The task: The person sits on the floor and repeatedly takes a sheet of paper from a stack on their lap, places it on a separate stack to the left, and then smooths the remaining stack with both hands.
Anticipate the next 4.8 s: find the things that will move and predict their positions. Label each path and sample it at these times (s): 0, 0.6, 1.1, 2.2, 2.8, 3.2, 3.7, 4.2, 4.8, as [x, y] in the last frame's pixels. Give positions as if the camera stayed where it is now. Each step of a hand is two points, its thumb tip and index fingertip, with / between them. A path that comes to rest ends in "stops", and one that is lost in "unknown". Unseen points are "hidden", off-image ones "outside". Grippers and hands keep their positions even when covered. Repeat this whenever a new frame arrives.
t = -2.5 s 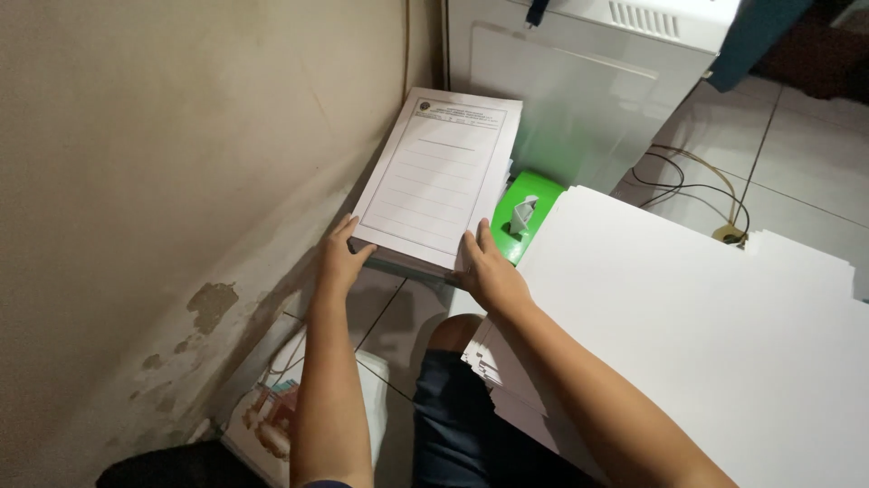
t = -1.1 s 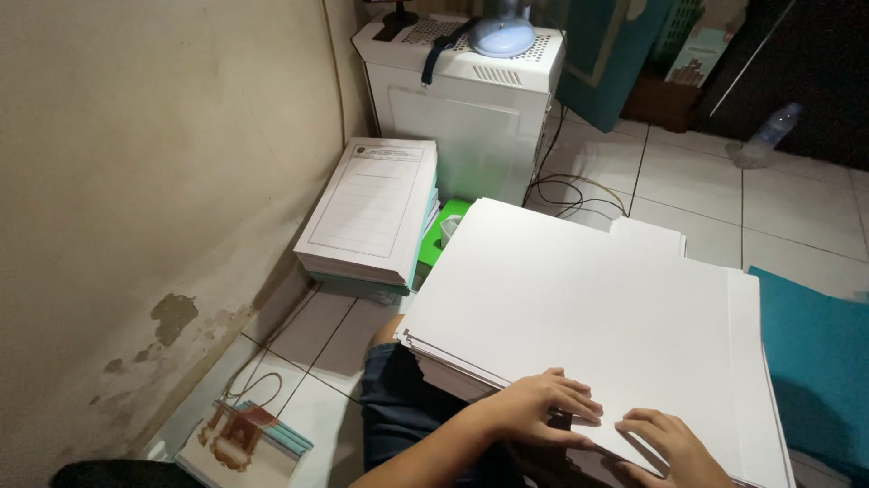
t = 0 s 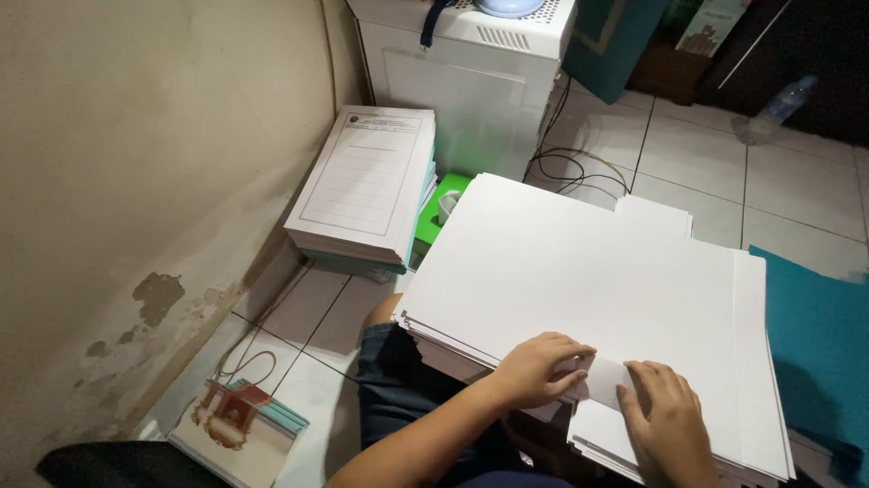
left hand: [584, 375]/[592, 351] [577, 365]/[597, 357] [584, 359]/[583, 371] [588, 381]/[595, 379] [584, 376]/[587, 367] [581, 372]/[585, 364] [569, 361]/[575, 367] [566, 365]/[577, 362] [583, 366]/[600, 350]
right hand: [622, 390]/[628, 365] [627, 399]/[632, 381] [624, 404]/[628, 382] [612, 393]/[627, 355] [620, 377]/[652, 348] [623, 375]/[656, 347] [614, 372]/[648, 343] [607, 375]/[642, 349] [604, 385]/[627, 350]

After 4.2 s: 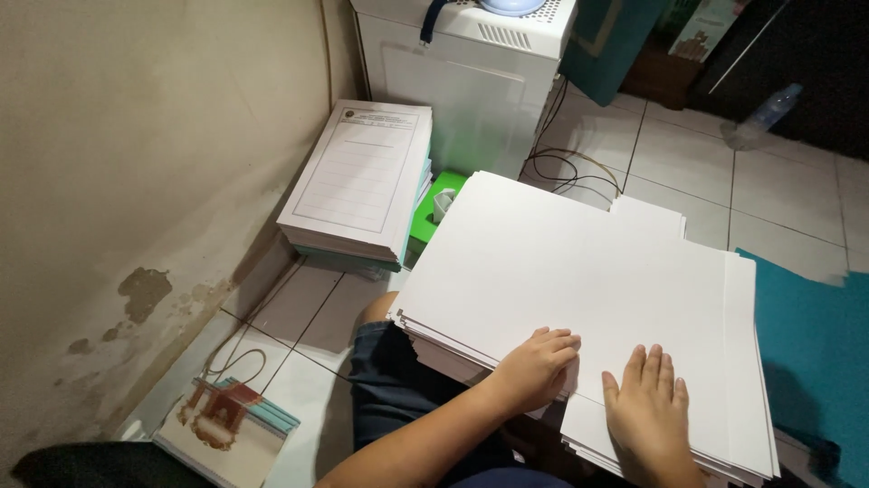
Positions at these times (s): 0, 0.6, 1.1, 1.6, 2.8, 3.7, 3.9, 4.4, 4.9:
white printed paper folder: [584, 297] [586, 299] [589, 300] [605, 274] [510, 271] [516, 272] [506, 273] [586, 312] [663, 321]
left hand: [564, 364]/[574, 361] [582, 365]/[598, 350] [579, 438]/[607, 388] [622, 359]/[628, 356] [590, 389]/[615, 377] [586, 383]/[613, 380] [588, 385]/[613, 379] [620, 434]/[661, 436] [529, 270]/[531, 252]
right hand: [603, 375]/[636, 349] [599, 385]/[622, 350] [656, 392]/[653, 362] [759, 432]/[786, 414] [618, 333]/[636, 300] [635, 250]/[649, 227] [629, 287]/[644, 259] [763, 380]/[746, 359] [762, 363]/[760, 381]

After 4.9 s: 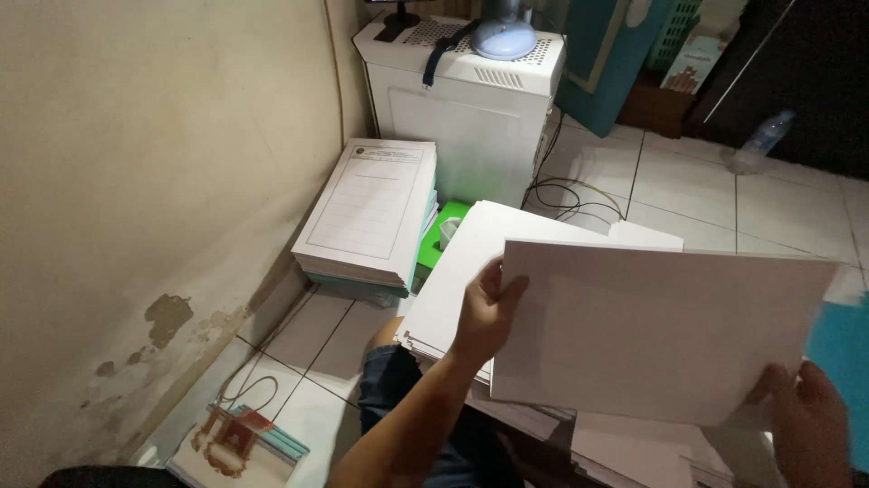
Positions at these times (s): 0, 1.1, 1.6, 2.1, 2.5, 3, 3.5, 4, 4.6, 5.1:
white printed paper folder: [659, 332] [597, 320] [572, 314] [596, 322] [580, 321] [588, 321] [601, 323] stops
left hand: [524, 282]/[525, 266] [537, 286]/[520, 254] [544, 277]/[530, 254] [547, 355]/[533, 321] [524, 288]/[519, 263] [526, 284]/[519, 258] [523, 352]/[512, 313] [528, 286]/[518, 256] [512, 346]/[493, 305] [527, 272]/[517, 246]
right hand: [764, 375]/[765, 394] [638, 321]/[660, 291] [580, 272]/[596, 252] [630, 364]/[666, 341] [597, 338]/[619, 308] [613, 287]/[637, 264] [601, 375]/[631, 338] [531, 295]/[538, 266] [646, 345]/[684, 318] [525, 305]/[531, 272]

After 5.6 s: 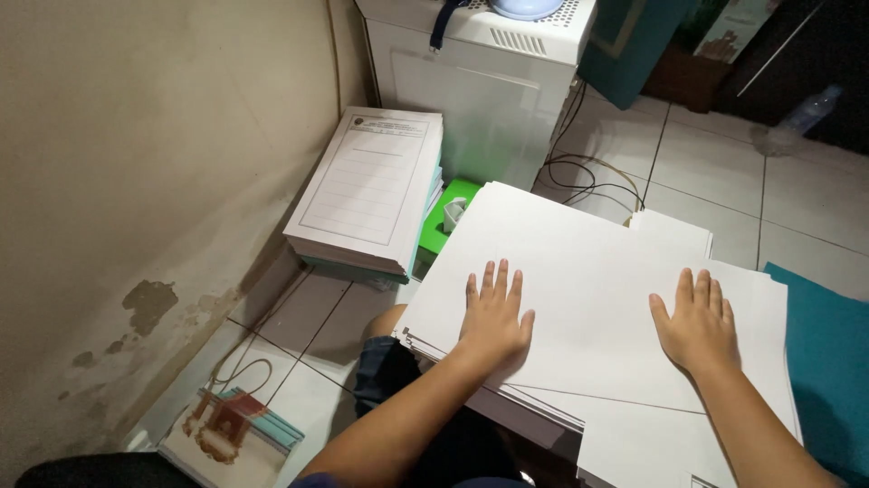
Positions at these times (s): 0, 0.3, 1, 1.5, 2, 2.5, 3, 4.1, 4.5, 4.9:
white printed paper folder: [618, 325] [619, 330] [616, 347] [652, 364] [505, 192] [363, 195] [355, 188] [367, 178] stops
left hand: [531, 313]/[518, 273] [534, 379]/[531, 336] [535, 416]/[523, 345] [477, 368]/[500, 341] [375, 268]/[381, 286] [325, 236]/[300, 226] [314, 257]/[304, 231] [326, 248]/[312, 219] [333, 249]/[313, 216] [333, 252]/[314, 219]
right hand: [654, 297]/[689, 272] [673, 353]/[717, 340] [750, 379]/[772, 367] [821, 375]/[797, 378] [509, 281]/[549, 252] [379, 272]/[387, 233] [376, 274]/[384, 237] [389, 266]/[395, 232] [392, 263]/[398, 234] [396, 269]/[399, 241]

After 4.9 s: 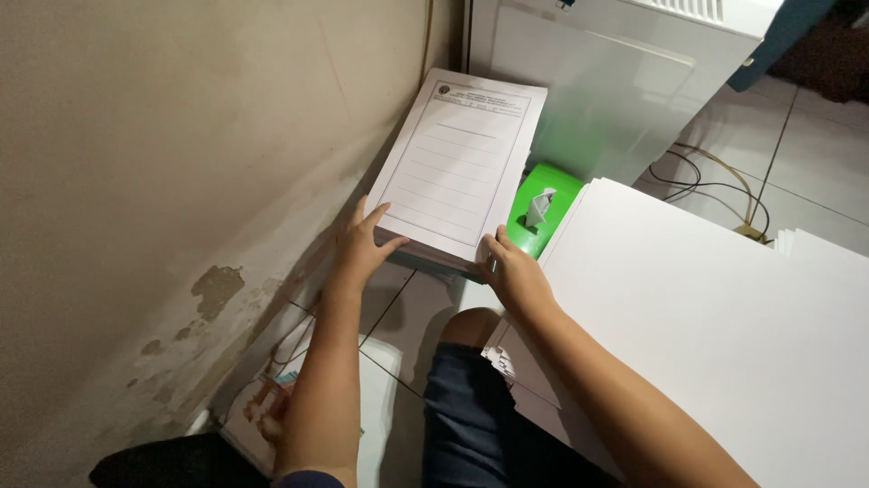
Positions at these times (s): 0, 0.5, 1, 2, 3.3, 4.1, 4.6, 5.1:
white printed paper folder: [706, 332] [706, 332] [685, 346] [670, 335] [675, 331] [694, 321] [690, 324] [608, 306]
left hand: [408, 243]/[388, 204] [639, 390]/[648, 373] outside outside/[759, 481] outside/[734, 475] outside [752, 485]/outside [669, 466]/[732, 470]
right hand: [479, 271]/[485, 239] [646, 400]/[638, 379] outside outside/[772, 459] outside/[786, 452] outside outside outside

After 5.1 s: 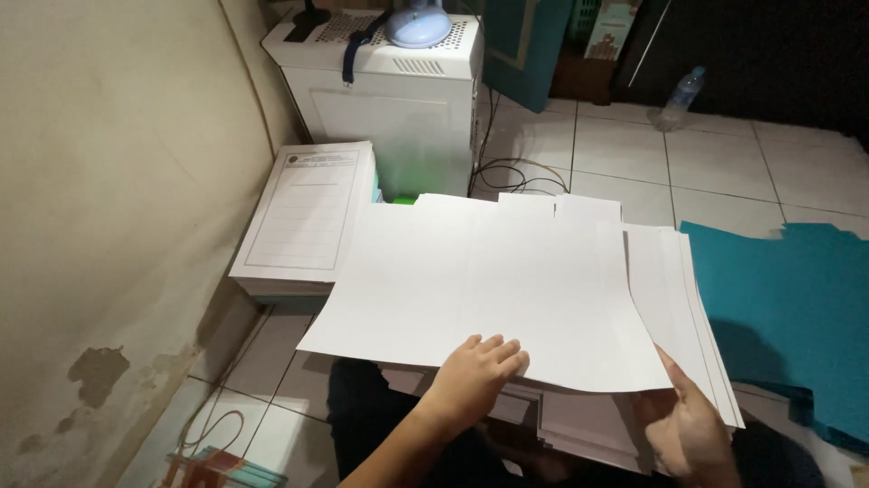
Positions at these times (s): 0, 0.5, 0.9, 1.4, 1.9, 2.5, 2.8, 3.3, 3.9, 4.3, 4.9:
white printed paper folder: [482, 291] [474, 289] [473, 291] [471, 290] [475, 288] [604, 361] [634, 335] [536, 298] [537, 301] [552, 299] [535, 300]
left hand: [488, 371]/[524, 355] [556, 379]/[575, 357] [572, 393]/[600, 367] [571, 411]/[606, 370] [581, 396]/[604, 373] [585, 475]/[665, 485] [502, 332]/[506, 326] [450, 259]/[433, 238] [494, 296]/[476, 266] [501, 273]/[498, 248] [488, 346]/[468, 305]
right hand: [671, 376]/[642, 345] [604, 394]/[605, 364] [597, 338]/[605, 304] [592, 287]/[600, 256] [594, 283]/[603, 253] [704, 336]/[699, 315] [726, 332]/[732, 320] [609, 302]/[625, 274] [566, 312]/[579, 283] [506, 269]/[516, 245] [615, 340]/[644, 308]

